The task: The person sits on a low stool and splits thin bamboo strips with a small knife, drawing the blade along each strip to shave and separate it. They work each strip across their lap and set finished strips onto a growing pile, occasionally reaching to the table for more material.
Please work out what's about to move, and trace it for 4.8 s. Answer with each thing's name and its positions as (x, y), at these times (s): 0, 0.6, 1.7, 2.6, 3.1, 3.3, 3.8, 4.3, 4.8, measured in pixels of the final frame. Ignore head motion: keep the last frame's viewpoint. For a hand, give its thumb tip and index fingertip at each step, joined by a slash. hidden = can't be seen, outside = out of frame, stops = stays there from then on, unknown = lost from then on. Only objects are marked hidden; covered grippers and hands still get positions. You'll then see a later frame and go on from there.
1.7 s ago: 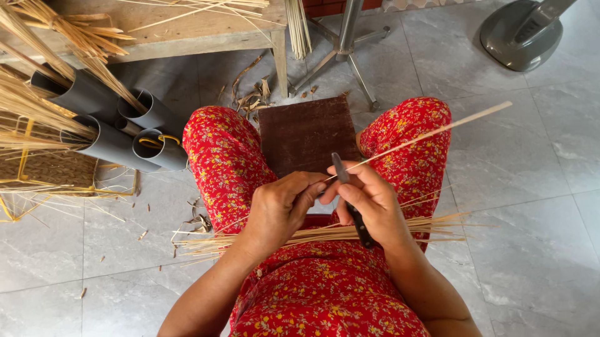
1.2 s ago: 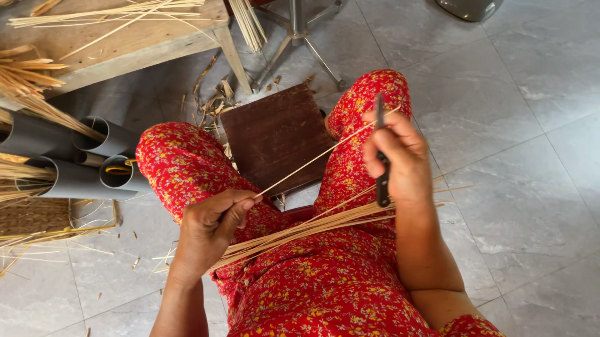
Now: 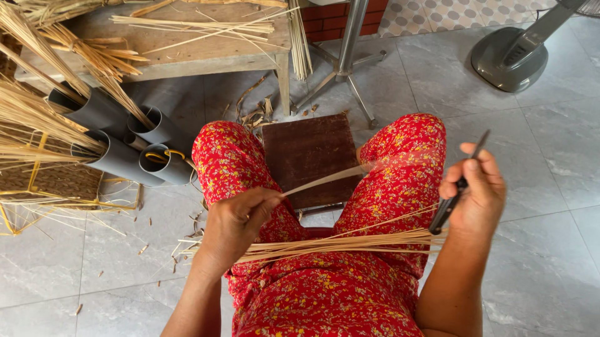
small black-handled knife: (460, 183) (358, 208) (357, 204) (349, 207) (381, 190) (414, 180) (339, 202) (393, 180) (385, 205)
thin bamboo strip: (323, 181) (362, 178) (384, 164) (380, 160) (372, 166) (351, 178) (356, 161) (350, 173) (351, 156)
left hand: (277, 199)/(280, 194) (313, 196)/(314, 186) (304, 210)/(309, 209) (306, 202)/(312, 201) (296, 207)/(302, 208) (279, 208)/(286, 208) (291, 201)/(297, 200) (285, 208)/(290, 205) (289, 199)/(294, 197)
right hand: (466, 161)/(460, 148) (345, 194)/(333, 180) (352, 190)/(340, 178) (352, 203)/(342, 176) (377, 173)/(369, 161) (414, 162)/(409, 149) (339, 199)/(330, 175) (389, 160)/(378, 156) (380, 184)/(369, 161)

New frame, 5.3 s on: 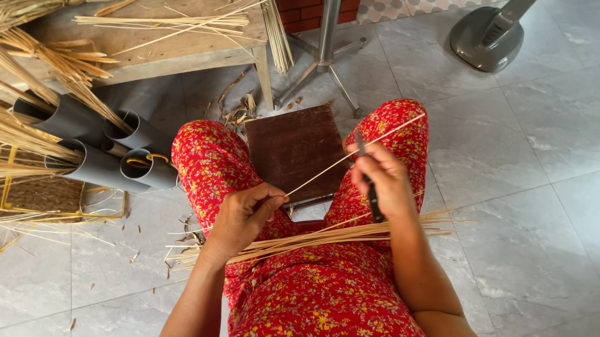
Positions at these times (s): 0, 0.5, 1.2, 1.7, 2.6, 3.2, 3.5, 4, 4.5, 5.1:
small black-handled knife: (368, 177) (379, 189) (397, 167) (373, 185) (350, 188) (337, 199) (350, 186) (405, 169) (440, 166) (348, 185)
thin bamboo strip: (344, 157) (330, 145) (322, 167) (85, 141) (318, 154) (361, 143) (371, 142) (342, 166) (332, 152) (357, 148)
left hand: (280, 200)/(283, 199) (269, 193)/(273, 191) (255, 195)/(260, 194) (47, 136)/(62, 138) (299, 190)/(306, 180) (287, 192)/(290, 185) (283, 198)/(286, 191) (264, 209)/(268, 203) (252, 203)/(256, 198) (272, 208)/(275, 203)
right hand: (363, 159)/(352, 150) (373, 168)/(363, 146) (396, 146)/(391, 131) (366, 169)/(353, 156) (344, 172)/(337, 150) (329, 185)/(322, 160) (342, 172)/(335, 151) (402, 150)/(404, 129) (441, 143)/(448, 123) (339, 170)/(329, 159)

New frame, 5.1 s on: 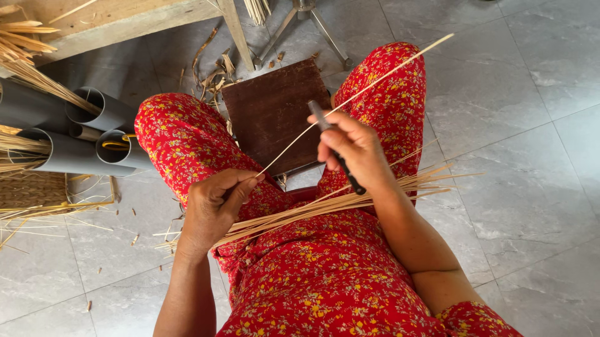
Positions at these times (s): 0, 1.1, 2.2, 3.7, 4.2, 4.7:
small black-handled knife: (337, 148) (316, 169) (388, 143) (413, 117) (316, 166) (368, 136)
thin bamboo strip: (342, 105) (361, 99) (307, 95) (304, 136) (364, 87) (334, 120)
left hand: (255, 182)/(258, 177) (267, 177)/(271, 172) (237, 176)/(242, 170) (230, 193)/(238, 186) (268, 176)/(275, 168) (250, 185)/(257, 176)
right hand: (325, 132)/(313, 121) (307, 161)/(295, 137) (382, 121)/(371, 100) (415, 92)/(411, 77) (309, 158)/(293, 141) (363, 117)/(350, 104)

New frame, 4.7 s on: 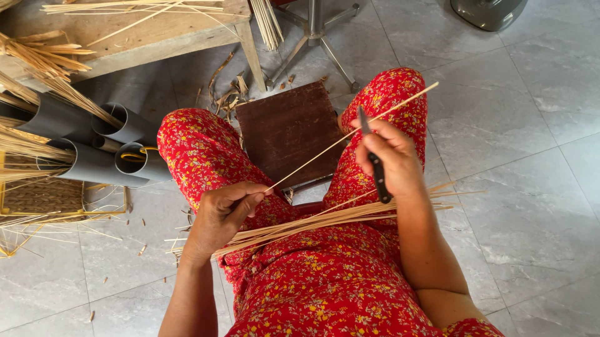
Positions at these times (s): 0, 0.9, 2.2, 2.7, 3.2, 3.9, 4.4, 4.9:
small black-handled knife: (374, 155) (339, 171) (357, 162) (413, 143) (346, 167) (428, 142) (314, 173) (293, 187)
thin bamboo strip: (342, 139) (358, 120) (352, 128) (319, 112) (361, 136) (314, 147) (337, 144) (327, 132)
left hand: (261, 198)/(267, 189) (274, 187)/(279, 181) (271, 192)/(276, 186) (246, 187)/(251, 180) (274, 191)/(277, 184) (241, 193)/(245, 186) (255, 196)/(260, 187) (259, 194)/(262, 186)
right hand: (370, 137)/(358, 124) (329, 157)/(315, 146) (350, 145)/(337, 133) (411, 122)/(404, 102) (337, 152)/(324, 148) (428, 121)/(415, 112) (309, 168)/(293, 160) (290, 188)/(273, 173)

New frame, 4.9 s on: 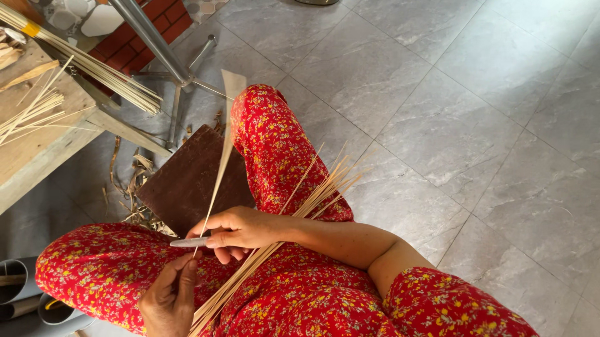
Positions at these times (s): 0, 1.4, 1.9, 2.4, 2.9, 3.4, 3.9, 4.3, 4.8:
small black-handled knife: (216, 241) (208, 237) (275, 169) (287, 168) (258, 208) (238, 234) (251, 190) (276, 157) (294, 143)
thin bamboo strip: (221, 171) (220, 169) (229, 197) (236, 172) (220, 152) (233, 165) (223, 179) (224, 195) (211, 178)
left hand: (190, 264)/(190, 255) (187, 266)/(187, 258) (181, 281)/(177, 271) (182, 271)/(180, 260) (181, 263)/(184, 256) (193, 268)/(203, 262) (187, 280)/(196, 275) (178, 291)/(187, 285) (166, 281)/(177, 276)
right hand: (211, 244)/(189, 239) (207, 237)/(187, 235) (259, 156)/(246, 157) (272, 158)/(253, 150) (238, 207)/(217, 199) (223, 232)/(200, 228) (235, 182)/(218, 176) (262, 145)/(247, 132) (280, 132)/(265, 111)

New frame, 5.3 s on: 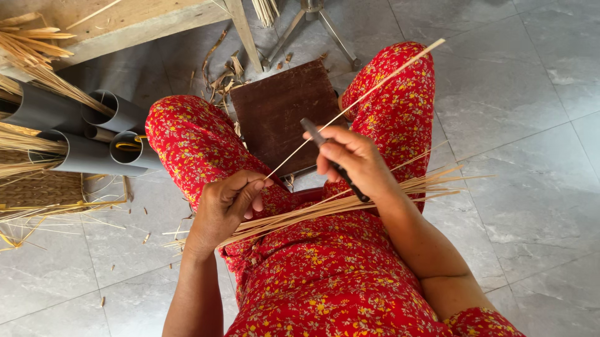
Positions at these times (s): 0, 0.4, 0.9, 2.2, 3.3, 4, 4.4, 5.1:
small black-handled knife: (335, 160) (404, 127) (350, 159) (355, 150) (367, 134) (362, 135) (446, 107) (381, 131)
thin bamboo strip: (344, 111) (331, 136) (354, 104) (229, 94) (336, 102) (334, 113) (295, 142) (332, 127)
left hand: (262, 183)/(269, 184) (249, 191)/(258, 190) (265, 170)/(272, 166) (221, 98)/(223, 89) (288, 138)/(284, 122) (290, 151)/(290, 146) (261, 167)/(262, 163) (290, 162)/(286, 156)
right hand: (324, 145)/(309, 136) (403, 107)/(397, 91) (344, 144)/(332, 119) (353, 133)/(340, 100) (364, 114)/(354, 88) (356, 115)/(345, 97) (454, 78)/(452, 62) (378, 111)/(370, 96)

